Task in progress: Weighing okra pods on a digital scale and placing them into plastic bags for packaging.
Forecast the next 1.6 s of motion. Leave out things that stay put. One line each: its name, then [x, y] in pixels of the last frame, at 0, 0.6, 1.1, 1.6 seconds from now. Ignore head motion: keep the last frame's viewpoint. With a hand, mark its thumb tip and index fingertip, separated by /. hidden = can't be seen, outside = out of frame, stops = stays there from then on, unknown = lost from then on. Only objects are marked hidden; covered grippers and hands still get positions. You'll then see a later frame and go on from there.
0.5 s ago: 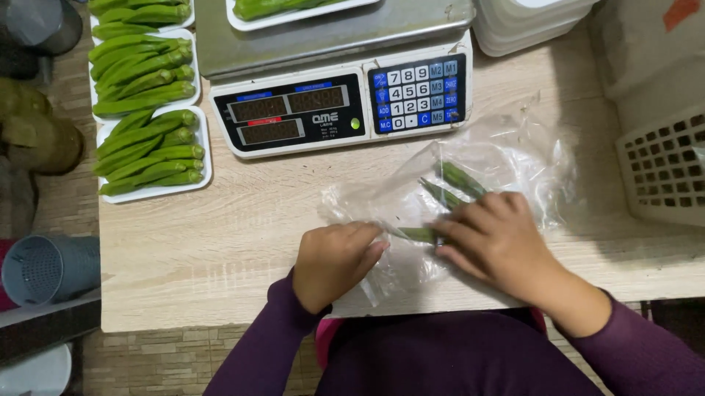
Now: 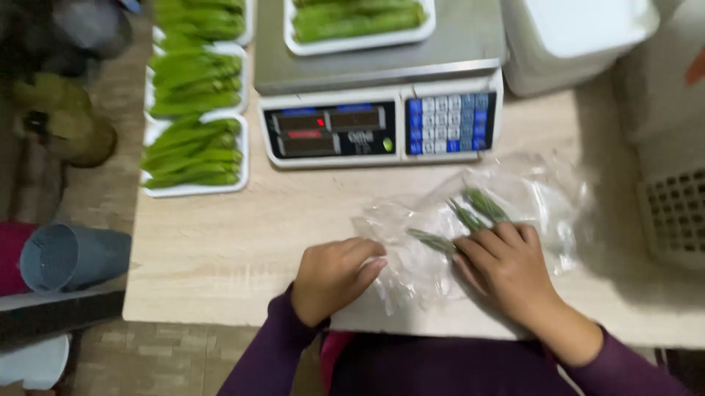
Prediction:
clear plastic bag with okra pods: [469, 225] [481, 226] [555, 217] [557, 173]
left hand: [379, 258]/[380, 248] [409, 233]/[406, 232] [558, 175]/[551, 182] [425, 210]/[437, 127]
right hand: [455, 252]/[457, 241] [554, 253]/[529, 211] [497, 249]/[533, 187] outside

